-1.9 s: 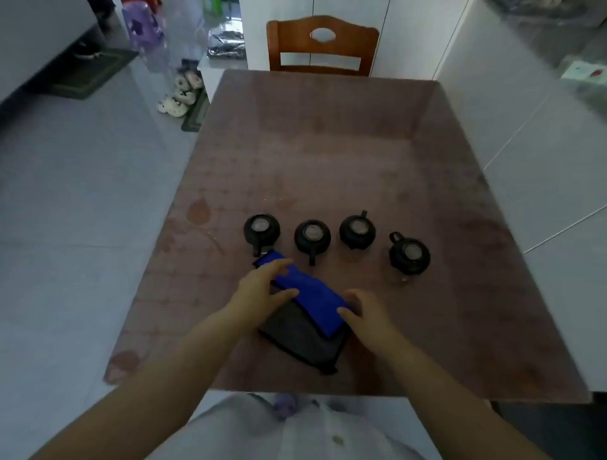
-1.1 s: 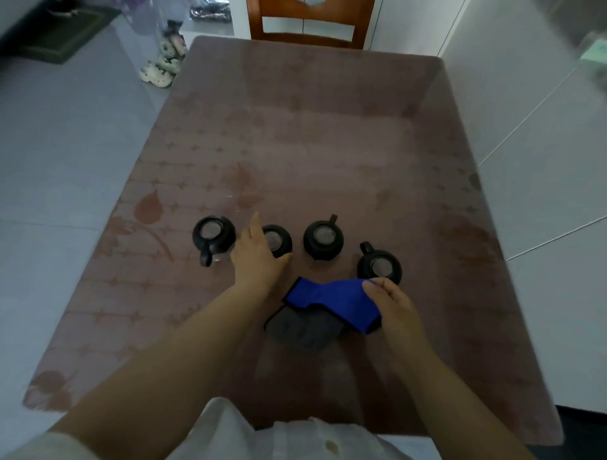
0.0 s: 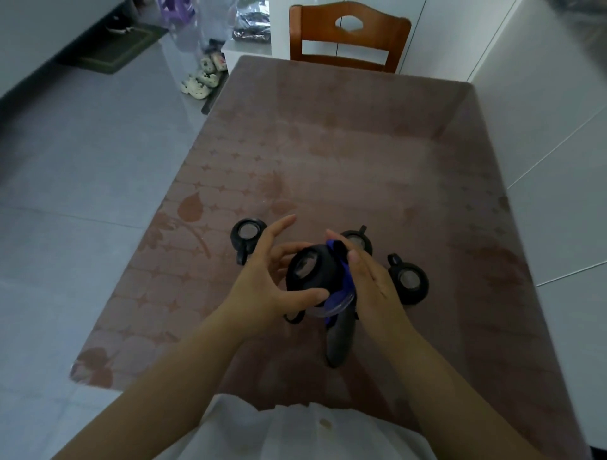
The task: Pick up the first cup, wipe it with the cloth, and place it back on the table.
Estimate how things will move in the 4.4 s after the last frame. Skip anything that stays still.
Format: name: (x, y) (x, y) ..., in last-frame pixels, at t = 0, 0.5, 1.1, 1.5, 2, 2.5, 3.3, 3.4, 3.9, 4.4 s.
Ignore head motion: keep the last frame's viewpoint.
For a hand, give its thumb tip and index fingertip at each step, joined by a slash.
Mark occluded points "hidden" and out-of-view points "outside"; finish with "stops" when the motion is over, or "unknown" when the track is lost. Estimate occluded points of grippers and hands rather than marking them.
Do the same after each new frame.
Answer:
blue and grey cloth: (340, 308) (333, 319) (334, 283) (329, 297) (321, 268) (350, 318) (343, 290) (342, 310) (361, 311) (355, 269)
glass cup with black lid: (316, 275) (317, 272) (323, 250) (316, 257) (303, 262) (328, 273) (326, 267) (327, 270) (334, 283) (325, 273)
left hand: (324, 296)/(300, 220) (320, 293)/(308, 212) (327, 261)/(323, 231) (331, 277)/(318, 233) (327, 289)/(318, 233) (336, 303)/(331, 243) (347, 304)/(330, 212) (346, 309)/(331, 209) (351, 318)/(337, 210) (339, 306)/(321, 203)
right hand: (343, 253)/(324, 230) (348, 253)/(327, 231) (340, 248)/(346, 213) (340, 253)/(336, 215) (314, 251)/(303, 221) (360, 253)/(338, 236) (347, 264)/(342, 231) (353, 256)/(345, 231) (360, 252)/(355, 217) (342, 261)/(344, 221)

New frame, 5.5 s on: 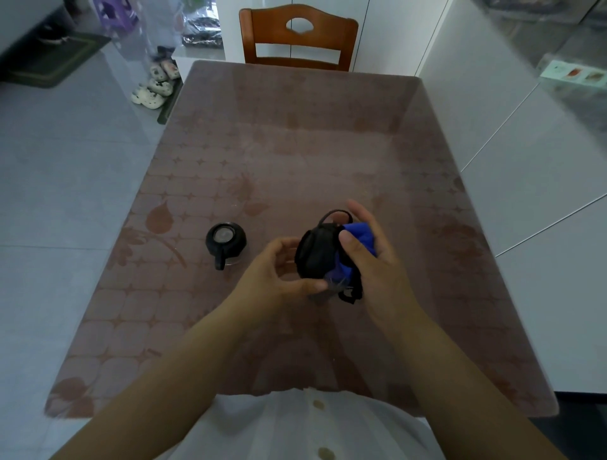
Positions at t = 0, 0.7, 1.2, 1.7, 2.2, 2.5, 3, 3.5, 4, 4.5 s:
blue and grey cloth: (349, 266) (341, 283) (362, 268) (333, 294) (332, 288) (346, 272) (333, 311) (340, 304) (341, 289) (338, 304)
glass cup with black lid: (322, 256) (310, 265) (317, 273) (323, 253) (312, 258) (310, 260) (323, 268) (324, 261) (321, 249) (333, 251)
left hand: (326, 286)/(311, 242) (322, 304)/(312, 240) (315, 310)/(321, 238) (312, 273)/(311, 232) (327, 281)/(318, 233) (329, 284)/(315, 223) (328, 275)/(322, 220) (314, 268)/(317, 217) (334, 255)/(321, 232) (324, 254)/(309, 226)
right hand: (340, 233)/(345, 200) (320, 258)/(320, 214) (351, 233)/(339, 197) (342, 230)/(331, 209) (341, 221)/(344, 199) (344, 208)/(335, 192) (348, 222)/(325, 226) (352, 214)/(328, 214) (347, 224)/(345, 206) (373, 206)/(341, 206)

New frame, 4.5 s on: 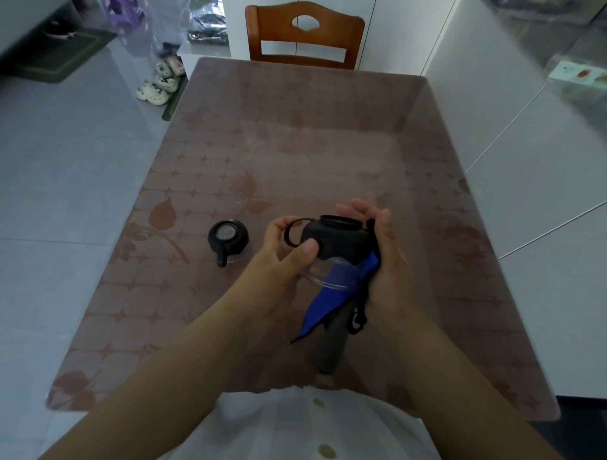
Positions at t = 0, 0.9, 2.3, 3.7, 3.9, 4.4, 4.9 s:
blue and grey cloth: (340, 304) (340, 292) (371, 285) (359, 287) (344, 294) (371, 285) (354, 291)
glass cup with black lid: (335, 249) (326, 252) (330, 242) (323, 262) (313, 258) (324, 260) (332, 243)
left hand: (326, 253)/(312, 224) (339, 264)/(327, 228) (329, 250)/(324, 221) (340, 300)/(329, 239) (342, 293)/(322, 234) (327, 278)/(338, 239) (314, 245)/(321, 239)
right hand: (377, 206)/(344, 205) (362, 225)/(338, 203) (405, 216)/(380, 205) (376, 225)/(356, 202) (353, 235)/(333, 201) (403, 224)/(368, 209) (378, 231)/(352, 207)

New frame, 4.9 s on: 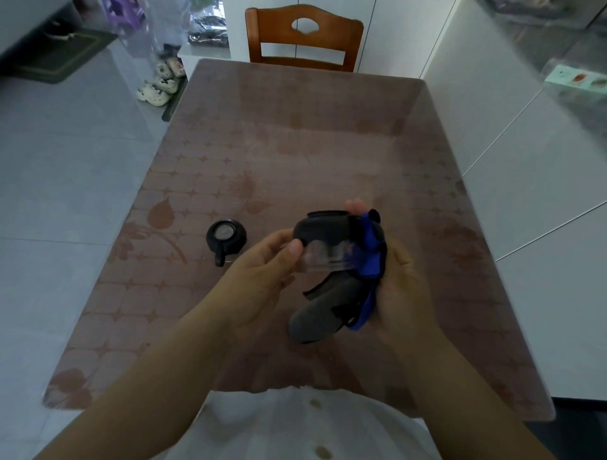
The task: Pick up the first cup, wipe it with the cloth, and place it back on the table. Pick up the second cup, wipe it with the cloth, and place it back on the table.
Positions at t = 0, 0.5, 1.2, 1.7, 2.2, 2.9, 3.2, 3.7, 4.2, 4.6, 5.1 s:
blue and grey cloth: (349, 289) (331, 316) (364, 301) (329, 306) (338, 297) (330, 313) (349, 314) (340, 326) (339, 327) (341, 328) (334, 320)
glass cup with black lid: (328, 242) (327, 267) (328, 277) (327, 258) (320, 252) (319, 268) (181, 268) (146, 294) (152, 285) stops
glass cup with black lid: (226, 240) (226, 240) (226, 240) (226, 240) (226, 240) (226, 240) (226, 240) (226, 240) (226, 240) (232, 236) (257, 242)
left hand: (311, 244)/(317, 238) (331, 280)/(335, 252) (324, 292)/(333, 261) (317, 249)/(332, 243) (300, 226)/(333, 244) (317, 279)/(333, 258) (204, 284)/(169, 259) (173, 310)/(128, 296) (186, 290)/(136, 267) (247, 255)/(214, 211) (271, 255)/(256, 221)
right hand: (373, 230)/(348, 206) (364, 227)/(335, 216) (348, 244)/(331, 224) (360, 228)/(332, 210) (365, 226)/(342, 207) (355, 238)/(326, 236) (374, 247)/(350, 256) (355, 269)/(331, 275) (351, 270)/(328, 276) (353, 273)/(332, 277) (349, 257)/(327, 257)

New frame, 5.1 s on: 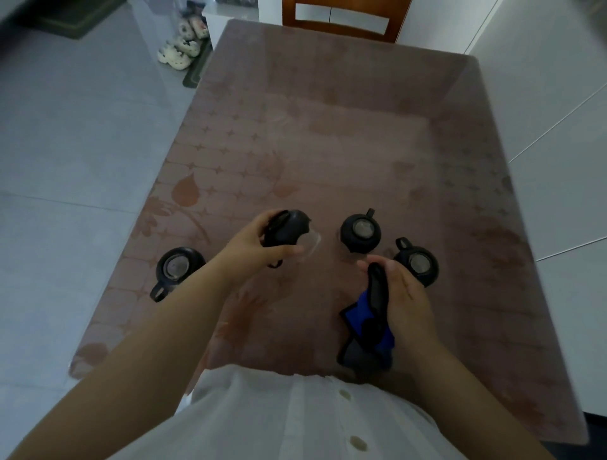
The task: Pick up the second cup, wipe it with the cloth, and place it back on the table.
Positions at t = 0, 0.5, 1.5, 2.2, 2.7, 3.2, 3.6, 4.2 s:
blue and grey cloth: (368, 324) (366, 272) (375, 312) (367, 298) (368, 312) (368, 328) (373, 325) (364, 308)
glass cup with black lid: (289, 233) (319, 246) (370, 269) (358, 237) (340, 246) (339, 253) (341, 279) (366, 255)
left hand: (304, 249)/(290, 209) (334, 265)/(311, 223) (374, 297)/(342, 188) (360, 286)/(346, 200) (352, 283)/(343, 210) (332, 295)/(347, 217) (325, 314)/(360, 238) (365, 289)/(360, 228)
right hand: (390, 259)/(365, 256) (387, 213)/(360, 200) (412, 231)/(375, 211) (409, 245)/(402, 204) (419, 262)/(398, 226) (407, 264)/(385, 246) (405, 246)/(378, 233) (413, 240)/(390, 220)

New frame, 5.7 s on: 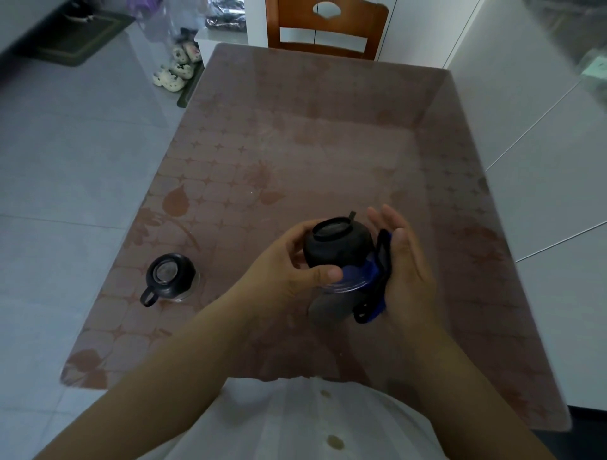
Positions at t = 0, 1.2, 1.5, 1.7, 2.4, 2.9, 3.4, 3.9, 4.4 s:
blue and grey cloth: (356, 296) (360, 324) (355, 323) (366, 310) (367, 286) (351, 283) (359, 287) stops
glass cup with black lid: (340, 251) (346, 286) (349, 277) (354, 261) (320, 247) (319, 244) (326, 254) (339, 258) (334, 266)
left hand: (349, 283)/(337, 229) (335, 318)/(346, 244) (338, 310)/(340, 243) (343, 280)/(342, 240) (334, 248)/(319, 230) (328, 248)/(339, 233) (322, 254)/(326, 215) (339, 246)/(335, 239) (339, 274)/(336, 230)
right hand: (395, 231)/(375, 205) (358, 230)/(374, 190) (375, 235)/(362, 213) (385, 222)/(368, 215) (387, 244)/(392, 195) (353, 244)/(359, 191) (362, 235)/(357, 189) (366, 244)/(369, 208) (375, 238)/(383, 203)

